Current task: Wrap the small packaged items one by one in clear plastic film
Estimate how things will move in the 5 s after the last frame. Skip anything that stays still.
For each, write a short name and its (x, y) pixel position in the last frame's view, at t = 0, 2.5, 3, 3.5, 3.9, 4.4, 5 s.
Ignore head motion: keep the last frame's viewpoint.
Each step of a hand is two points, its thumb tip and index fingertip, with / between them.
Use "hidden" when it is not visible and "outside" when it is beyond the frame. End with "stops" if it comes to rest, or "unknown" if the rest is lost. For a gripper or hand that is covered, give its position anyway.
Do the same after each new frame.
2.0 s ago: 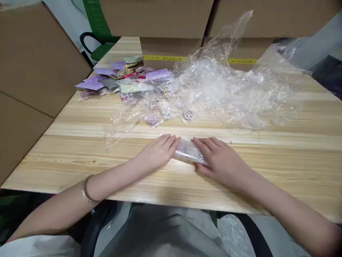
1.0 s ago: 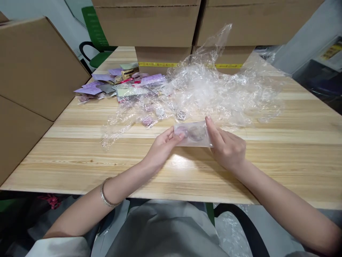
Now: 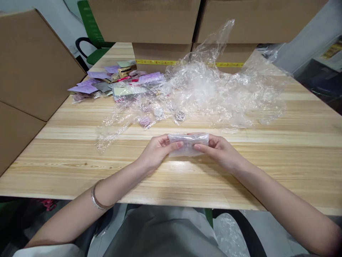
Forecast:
film-wrapped pale purple packet: (188, 144) (261, 97) (290, 50) (257, 97) (256, 62) (250, 67) (243, 73)
left hand: (185, 144)/(185, 140) (172, 131)/(172, 138) (173, 131)/(172, 141) (174, 133)/(173, 142) (175, 131)/(173, 141) (171, 137)/(172, 146) (176, 132)/(175, 143)
right hand: (193, 145)/(186, 139) (263, 89)/(263, 93) (281, 50)/(282, 54) (262, 90)/(262, 93) (262, 55)/(265, 57) unknown

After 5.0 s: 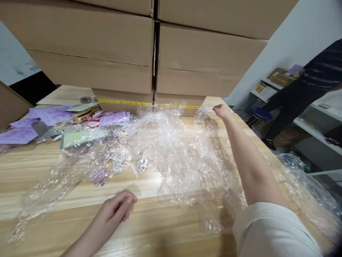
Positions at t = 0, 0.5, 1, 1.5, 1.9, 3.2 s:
clear plastic film sheet: hidden (178, 157) (128, 196) (130, 228) (123, 216) (125, 232)
small bag of dark and silver beads: (142, 165) (142, 165) hidden hidden hidden (145, 181)
left hand: (133, 197)/(135, 206) (134, 207)/(136, 212) (102, 202)/(119, 194) (82, 236)/(98, 224) outside (118, 162)/(121, 165)
right hand: (211, 107)/(212, 108) (165, 182)/(162, 163) outside (142, 213)/(141, 192) (169, 175)/(168, 157) (130, 249)/(120, 215)

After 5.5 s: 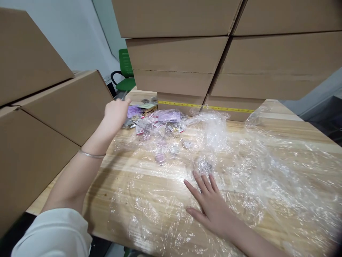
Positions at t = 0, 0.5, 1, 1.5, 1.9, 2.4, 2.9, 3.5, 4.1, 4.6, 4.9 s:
stack of green and silver sachets: hidden hidden (137, 102) (187, 195) (184, 204) (181, 203) (181, 203) (181, 203) (181, 203) (178, 197) (182, 193)
clear plastic film sheet: (174, 206) (174, 206) (174, 206) (174, 206) (174, 206) (174, 206) (174, 206) (175, 206) (179, 183) (180, 183) (181, 180)
left hand: (122, 109)/(128, 105) (146, 112)/(146, 112) (124, 127)/(129, 122) (175, 215)/(179, 210) (165, 221)/(165, 224) (149, 219)/(158, 215) (111, 193)/(132, 183) (132, 206)/(139, 204) (132, 178)/(126, 180) (175, 232)/(188, 206) (160, 204)/(177, 186)
right hand: (188, 207)/(185, 181) (188, 207)/(185, 181) (187, 207)/(184, 180) (233, 203)/(220, 191) (225, 206)/(219, 181) (253, 230)/(238, 207) (257, 252)/(230, 235) outside (227, 198)/(229, 199) (187, 235)/(185, 198) (202, 214)/(187, 192)

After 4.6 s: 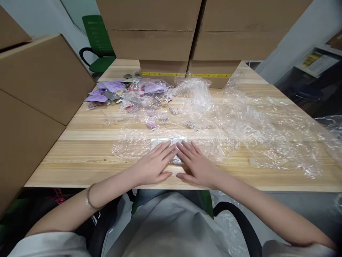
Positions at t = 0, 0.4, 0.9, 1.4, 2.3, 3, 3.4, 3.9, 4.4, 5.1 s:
stack of green and silver sachets: (170, 150) (173, 149) (171, 168) (175, 151) (172, 158) (167, 154) (168, 152) (169, 153) (168, 155) (163, 154)
clear plastic film sheet: (171, 146) (172, 145) (168, 158) (170, 152) (169, 156) (166, 154) (166, 153) (152, 153) (153, 155) (161, 151)
left hand: (169, 171)/(178, 152) (156, 159)/(169, 144) (146, 178)/(162, 167) (140, 155)/(140, 160) (152, 166)/(162, 156) (144, 146)/(149, 142) (176, 174)/(182, 159) (172, 168)/(183, 163) (120, 153)/(111, 150) (148, 150)/(155, 148)
right hand: (179, 172)/(175, 147) (190, 159)/(177, 146) (201, 172)/(184, 163) (196, 147)/(201, 156) (205, 161)/(189, 155) (200, 143)/(207, 133) (205, 153)/(213, 155) (174, 153)/(175, 147) (184, 151)/(173, 154) (178, 158)/(170, 153)

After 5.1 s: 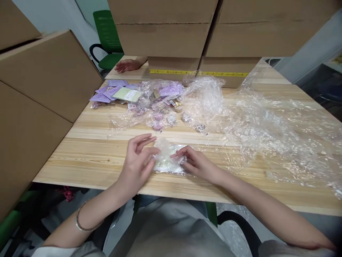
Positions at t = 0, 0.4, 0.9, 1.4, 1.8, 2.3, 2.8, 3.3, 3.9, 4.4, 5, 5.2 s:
stack of green and silver sachets: (169, 158) (173, 156) (175, 156) (172, 155) (174, 157) (178, 152) (278, 121) (268, 74) stops
clear plastic film sheet: (166, 155) (175, 155) (178, 155) (173, 154) (175, 155) (178, 152) (278, 121) (268, 74) stops
clear plastic film sheet: hidden hidden hidden hidden hidden (286, 125) (286, 125) (286, 125) (258, 104) (215, 142) (200, 145) (186, 126)
left hand: (152, 156)/(160, 154) (181, 165)/(191, 159) (180, 179)/(185, 162) (181, 181)/(185, 163) (180, 178)/(184, 155) (175, 160)/(184, 152) (179, 142)/(185, 123) (180, 140)/(184, 126) (182, 141)/(188, 133) (172, 124)/(174, 118) (170, 123)/(171, 125) (150, 118)/(149, 118)
right hand: (184, 164)/(176, 157) (180, 161)/(186, 161) (196, 154)/(196, 149) (178, 149)/(179, 152) (180, 147)/(180, 150) (189, 165)/(180, 151) (302, 119)/(306, 129) (283, 76)/(285, 78) (240, 74)/(235, 77) (182, 174)/(182, 177) (213, 154)/(222, 133) (218, 135)/(223, 122)

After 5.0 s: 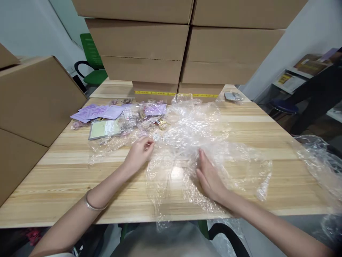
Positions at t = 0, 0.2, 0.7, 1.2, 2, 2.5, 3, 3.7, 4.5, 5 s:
clear plastic film sheet: (182, 164) (168, 148) (174, 141) (163, 146) hidden hidden (166, 224) (166, 210) (163, 208) (163, 208)
small bag of silver beads: hidden hidden hidden hidden hidden hidden hidden (169, 137) (168, 176) (170, 176)
left hand: (154, 144)/(156, 145) (134, 141)/(134, 140) (173, 150)/(177, 142) (120, 122)/(117, 132) (103, 161)/(73, 126) (45, 183)/(77, 175) (111, 168)/(110, 150) (159, 199)/(163, 175) (156, 191)/(155, 163) (166, 179)/(169, 160)
right hand: (195, 171)/(200, 151) (199, 151)/(202, 138) (198, 136)/(201, 131) unknown

